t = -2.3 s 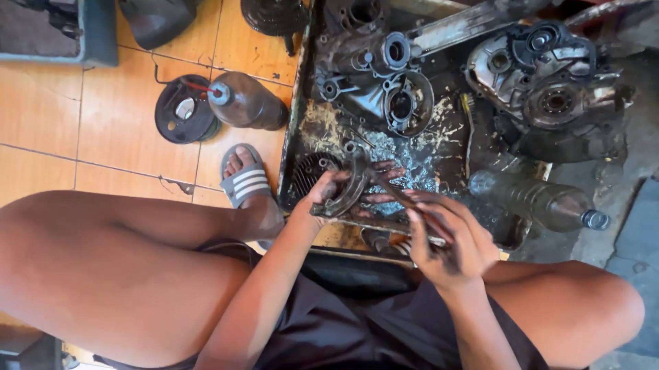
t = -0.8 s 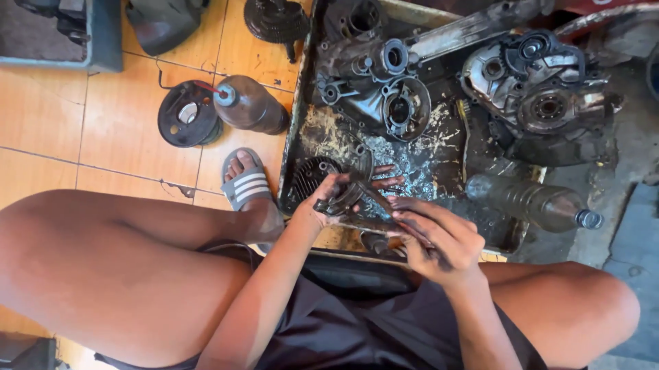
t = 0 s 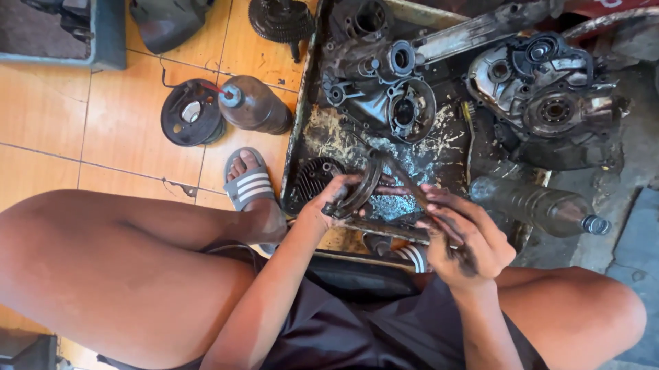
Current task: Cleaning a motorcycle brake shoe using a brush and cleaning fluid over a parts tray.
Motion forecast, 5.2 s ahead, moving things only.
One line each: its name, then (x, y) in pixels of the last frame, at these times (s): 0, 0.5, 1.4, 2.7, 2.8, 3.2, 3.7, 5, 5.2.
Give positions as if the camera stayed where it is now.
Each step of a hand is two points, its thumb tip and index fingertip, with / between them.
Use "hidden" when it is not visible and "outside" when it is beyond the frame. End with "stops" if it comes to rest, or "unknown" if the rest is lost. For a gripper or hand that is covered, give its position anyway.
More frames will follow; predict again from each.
curved metal brake shoe: (360, 191) (361, 189) (357, 184) (357, 178) stops
orange-handled cleaning brush: (424, 202) (420, 202) (391, 256) (403, 213) (402, 206) (405, 207) (414, 202) (438, 189) (426, 206)
left hand: (360, 179)/(367, 189) (361, 178)/(385, 176) (361, 169)/(391, 165) (352, 165)/(368, 166) (354, 166)/(369, 168) (354, 163)/(370, 166) (353, 160)/(371, 160) (346, 147)/(365, 153) (351, 148)/(369, 145)
right hand: (417, 207)/(424, 212) (410, 214)/(415, 211) (391, 267)/(389, 259) (421, 211)/(432, 209) (416, 207)/(425, 208) (419, 213)/(426, 208) (429, 201)/(438, 201) (459, 198)/(468, 199) (458, 198)/(462, 193)

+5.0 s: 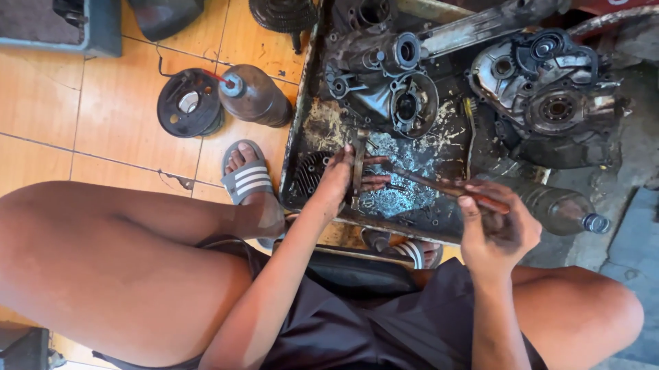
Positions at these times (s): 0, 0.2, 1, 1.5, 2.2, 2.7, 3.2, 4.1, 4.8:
curved metal brake shoe: (357, 173) (360, 172) (370, 174) (372, 173) (372, 175) (373, 176) (375, 177) (380, 174) (383, 168)
orange-handled cleaning brush: (443, 187) (429, 203) (445, 193) (460, 195) (490, 189) (457, 202) (463, 201) (466, 187) (459, 173)
left hand: (348, 143)/(367, 150) (354, 144)/(372, 141) (371, 156)/(375, 164) (377, 156)/(381, 172) (378, 158)/(385, 175) (377, 168)/(388, 184) (377, 169)/(386, 176) (383, 193)/(385, 176) (392, 199)/(380, 159)
right hand: (464, 197)/(473, 198) (463, 196)/(466, 191) (458, 197)/(463, 198) (488, 205)/(500, 201) (499, 215)/(517, 212) (481, 227)/(482, 223) (501, 218)/(510, 213) (485, 199)/(495, 199) (503, 167)/(504, 173)

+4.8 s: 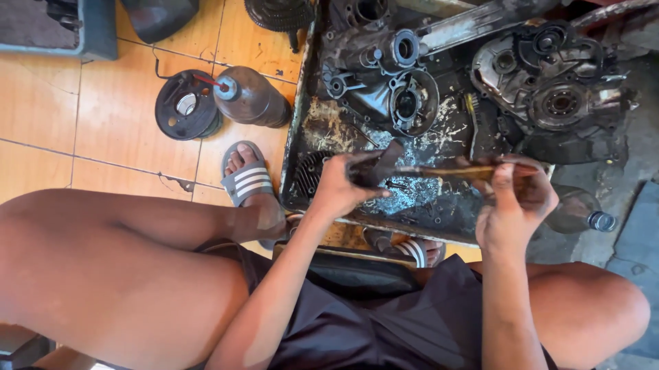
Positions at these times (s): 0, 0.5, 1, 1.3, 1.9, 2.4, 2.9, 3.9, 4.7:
orange-handled cleaning brush: (458, 172) (456, 154) (476, 167) (461, 188) (461, 173) (475, 164) (471, 171) (472, 179) (467, 199)
left hand: (390, 198)/(378, 157) (382, 191)/(375, 148) (386, 189)/(377, 144) (390, 191)/(382, 147) (365, 192)/(368, 154) (372, 190)/(351, 158) (374, 187)/(373, 155) (392, 206)/(395, 159) (391, 209)/(394, 162)
right hand: (503, 165)/(504, 171) (502, 151)/(493, 160) (531, 178)/(531, 187) (513, 187)/(516, 195) (512, 176)/(511, 179) (525, 183)/(525, 186) (531, 185)/(527, 189) (510, 192)/(515, 196) (495, 208)/(507, 204)

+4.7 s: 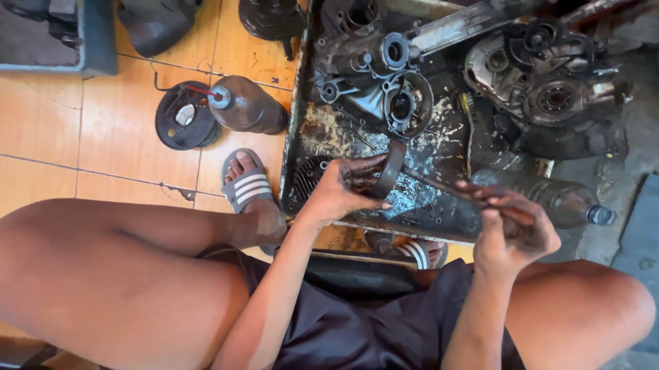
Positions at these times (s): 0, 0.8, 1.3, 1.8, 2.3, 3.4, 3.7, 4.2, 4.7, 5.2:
curved metal brake shoe: (389, 172) (391, 172) (365, 160) (344, 153) (344, 154) (343, 155) (346, 157) (332, 151) (331, 147) (326, 151)
orange-handled cleaning brush: (463, 195) (467, 188) (449, 190) (438, 178) (427, 178) (417, 188) (445, 179) (444, 187) (438, 189) (439, 185)
left hand: (389, 208)/(390, 161) (388, 204)/(388, 164) (369, 170)/(356, 145) (335, 140)/(348, 139) (319, 143)/(345, 137) (311, 142)/(330, 140) (320, 145)/(332, 146) (309, 132)/(333, 142) (308, 131)/(331, 132) (302, 126)/(325, 129)
right hand: (491, 203)/(503, 199) (478, 210)/(484, 209) (479, 210)/(490, 209) (466, 182)/(474, 188) (465, 179)/(467, 179) (456, 185)/(461, 191) (476, 184)/(480, 192) (484, 191)/(490, 201) (476, 184)/(481, 193) (476, 187)/(482, 194)

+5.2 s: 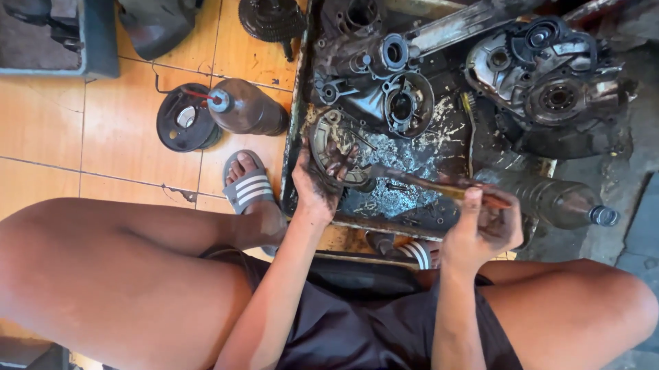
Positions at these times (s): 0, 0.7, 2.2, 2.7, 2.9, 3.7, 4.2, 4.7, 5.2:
curved metal brake shoe: (324, 154) (332, 154) (334, 152) (340, 167) (347, 169) (351, 181) (348, 185) (348, 188) (352, 178)
orange-handled cleaning brush: (438, 187) (443, 186) (430, 184) (432, 182) (436, 175) (400, 228) (405, 224) (414, 238) (442, 219)
left hand: (300, 130)/(324, 133) (312, 125)/(338, 142) (323, 127)/(330, 136) (331, 136)/(328, 147) (339, 145)/(346, 159) (350, 156)/(369, 158) (357, 160)/(389, 151) (351, 167)/(392, 158) (352, 150)/(371, 147)
right hand: (475, 189)/(481, 197) (478, 186)/(483, 193) (450, 188)/(463, 191) (437, 188)/(460, 189) (434, 185)/(451, 190) (394, 227)/(396, 235) (405, 238)/(413, 244) (414, 235)/(418, 241) (435, 218)/(451, 229)

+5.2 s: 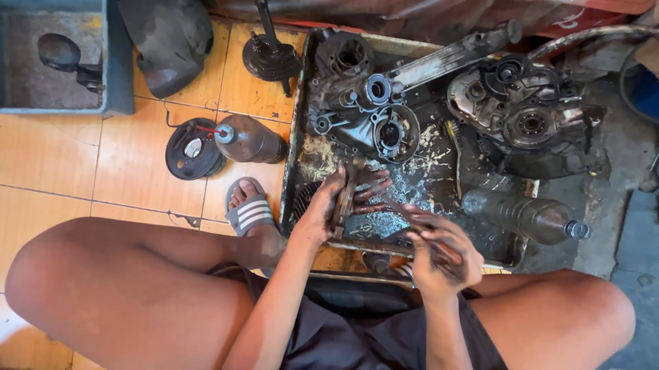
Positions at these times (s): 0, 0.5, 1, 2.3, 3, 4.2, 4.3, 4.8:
curved metal brake shoe: (345, 199) (352, 198) (356, 196) (352, 194) (351, 203) (356, 192) (355, 194) (365, 178)
orange-handled cleaning brush: (422, 231) (390, 228) (396, 217) (402, 216) (392, 228) (445, 214) (432, 210) (445, 202)
left hand: (344, 173)/(362, 171) (356, 170)/(376, 167) (354, 173)/(363, 175) (351, 177)/(358, 183) (358, 188)/(390, 179) (358, 175)/(360, 187) (358, 176)/(356, 175) (378, 200)/(367, 173)
right hand: (415, 230)/(430, 240) (376, 229)/(386, 238) (392, 212)/(401, 220) (390, 209)/(395, 220) (391, 226)/(388, 244) (444, 219)/(460, 229) (437, 210)/(451, 224) (445, 203)/(461, 216)

